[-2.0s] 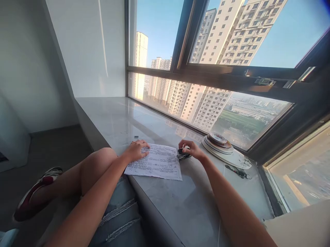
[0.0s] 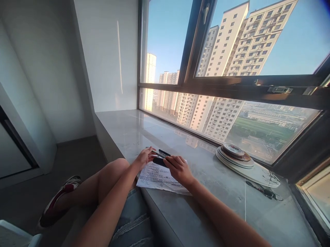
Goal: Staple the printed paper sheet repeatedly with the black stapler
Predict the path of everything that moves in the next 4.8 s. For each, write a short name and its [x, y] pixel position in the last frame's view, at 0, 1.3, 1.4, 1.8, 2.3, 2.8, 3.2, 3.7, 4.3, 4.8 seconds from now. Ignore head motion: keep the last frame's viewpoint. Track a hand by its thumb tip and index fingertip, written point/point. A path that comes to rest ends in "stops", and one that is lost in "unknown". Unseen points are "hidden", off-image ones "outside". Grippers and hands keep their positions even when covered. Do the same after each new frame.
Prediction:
left hand: [153, 146]/[155, 150] [163, 165]/[164, 154] [163, 168]/[165, 155] [149, 142]/[153, 143] [150, 150]/[151, 147] [150, 146]/[151, 146] [154, 149]/[152, 144] [158, 160]/[159, 157] [157, 162]/[158, 159] [157, 162]/[159, 160]
right hand: [170, 165]/[162, 160] [163, 163]/[158, 157] [162, 164]/[157, 163] [181, 153]/[179, 154] [184, 156]/[181, 156] [168, 165]/[166, 159] stops

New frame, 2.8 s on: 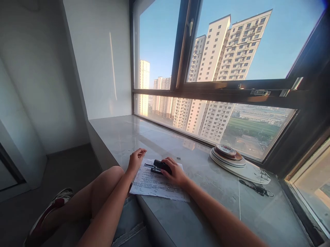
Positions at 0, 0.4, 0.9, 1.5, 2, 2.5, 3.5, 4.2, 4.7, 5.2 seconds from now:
black stapler: [161, 167] [161, 168] [160, 168] [161, 168] [161, 168] [161, 168] [160, 168] [166, 169] [166, 173] [184, 175]
printed paper sheet: [159, 180] [159, 180] [159, 180] [159, 180] [159, 180] [159, 180] [159, 180] [159, 180] [169, 181] [185, 182]
left hand: [145, 152]/[146, 151] [149, 154]/[147, 150] [154, 166]/[155, 162] [153, 168]/[154, 165] [153, 168]/[154, 165] [152, 160]/[152, 158] [153, 167]/[155, 166] [154, 174]/[157, 169] [155, 168]/[155, 163] [149, 157]/[150, 159]
right hand: [163, 170]/[161, 164] [163, 170]/[161, 164] [164, 170]/[161, 164] [164, 170]/[161, 164] [164, 170]/[161, 164] [164, 170]/[161, 164] [164, 170]/[161, 164] [169, 169]/[166, 164] [168, 176]/[168, 169] [180, 163]/[178, 159]

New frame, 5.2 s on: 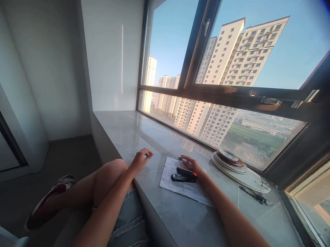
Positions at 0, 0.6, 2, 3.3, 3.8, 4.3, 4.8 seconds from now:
black stapler: [185, 175] [156, 178] hidden [193, 173] [193, 173] [196, 172] [199, 171]
printed paper sheet: [186, 182] [155, 181] [164, 179] stops
left hand: [153, 154]/[153, 156] [141, 146]/[143, 149] [150, 161]/[152, 160] stops
right hand: [182, 163]/[180, 159] [154, 163]/[149, 155] unknown

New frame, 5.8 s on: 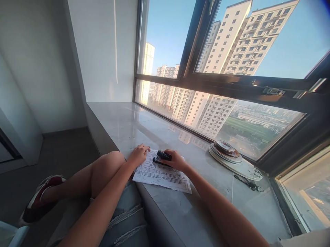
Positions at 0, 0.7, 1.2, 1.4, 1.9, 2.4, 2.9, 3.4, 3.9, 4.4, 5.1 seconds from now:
black stapler: [163, 158] [164, 160] [164, 160] [164, 159] [164, 159] [162, 159] [161, 153] [171, 153] [166, 163] stops
small strip of staples: hidden [149, 146] [149, 146] [149, 146] [149, 146] [149, 146] [149, 146] [149, 146] [149, 146] [156, 151] [179, 151]
left hand: [146, 151]/[150, 151] [142, 152]/[149, 150] [143, 150]/[147, 151] [142, 150]/[147, 151] [142, 150]/[147, 151] [142, 141]/[146, 139] [148, 145]/[150, 146] [149, 159]/[151, 159] [151, 151]/[153, 149] [156, 154]/[158, 149] [147, 147]/[151, 145]
right hand: [161, 161]/[164, 159] [176, 160]/[170, 157] [176, 162]/[168, 157] [176, 162]/[168, 157] [175, 163]/[168, 159] [162, 163]/[162, 159] [167, 158]/[158, 152] [171, 156]/[171, 154] [171, 160]/[168, 159] [159, 156]/[155, 154] [180, 150]/[180, 151]

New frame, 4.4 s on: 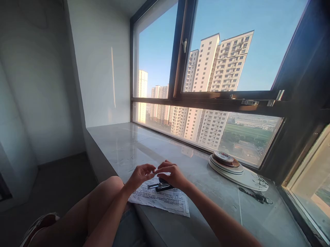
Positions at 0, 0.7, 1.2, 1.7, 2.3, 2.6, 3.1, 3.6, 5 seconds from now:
small strip of staples: [155, 172] [179, 168] stops
left hand: [155, 175]/[156, 169] [146, 168]/[150, 165] [145, 165]/[148, 163] [149, 168]/[150, 164] [154, 177]/[155, 176] [156, 181]/[157, 179] [156, 182]/[157, 180] [156, 181]/[157, 179] [155, 183]/[156, 175]
right hand: [156, 177]/[153, 175] [180, 167]/[180, 168] [168, 183]/[163, 177] [162, 184]/[164, 182] [162, 183]/[165, 182] [162, 182]/[164, 179] [162, 182]/[165, 180] [164, 179]/[166, 179] [160, 186]/[162, 183]

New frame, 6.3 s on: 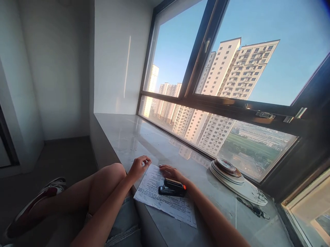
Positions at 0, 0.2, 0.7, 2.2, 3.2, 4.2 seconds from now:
black stapler: [173, 188] [164, 187] [168, 183] [168, 183] [168, 183] [199, 178]
printed paper sheet: [166, 194] [158, 193] [162, 189] stops
left hand: [151, 161]/[151, 164] [150, 160]/[150, 163] [149, 160]/[150, 162] [151, 170]/[155, 165] stops
right hand: [163, 176]/[159, 171] [157, 175]/[154, 170] [154, 171]/[150, 166] [163, 172]/[161, 171] [177, 168]/[178, 170] [204, 184]/[199, 180]

